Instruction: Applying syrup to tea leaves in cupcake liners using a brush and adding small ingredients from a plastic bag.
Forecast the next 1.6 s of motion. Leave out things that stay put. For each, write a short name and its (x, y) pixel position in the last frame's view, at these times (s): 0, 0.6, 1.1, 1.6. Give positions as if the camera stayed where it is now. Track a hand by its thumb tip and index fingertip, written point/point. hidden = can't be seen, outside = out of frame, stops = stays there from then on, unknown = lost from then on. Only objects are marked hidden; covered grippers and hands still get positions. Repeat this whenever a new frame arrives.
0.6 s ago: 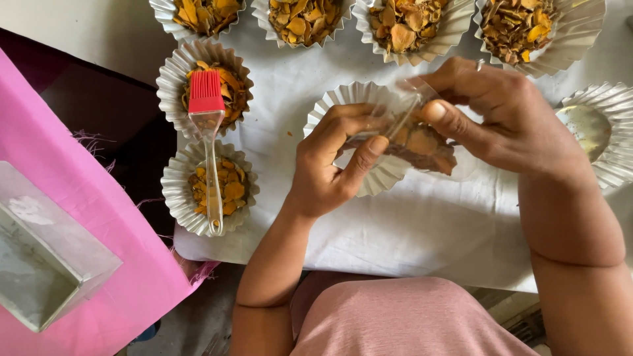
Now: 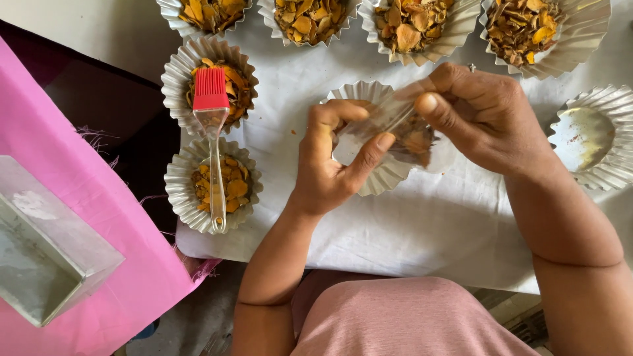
clear plastic bag of dried brown slices: (408, 133) (408, 151) (507, 127) (610, 102)
left hand: (384, 141)/(364, 115) (382, 134)/(367, 140) (365, 116)/(354, 100) (363, 117)/(351, 96)
right hand: (416, 112)/(394, 95) (398, 126)/(421, 124) unknown

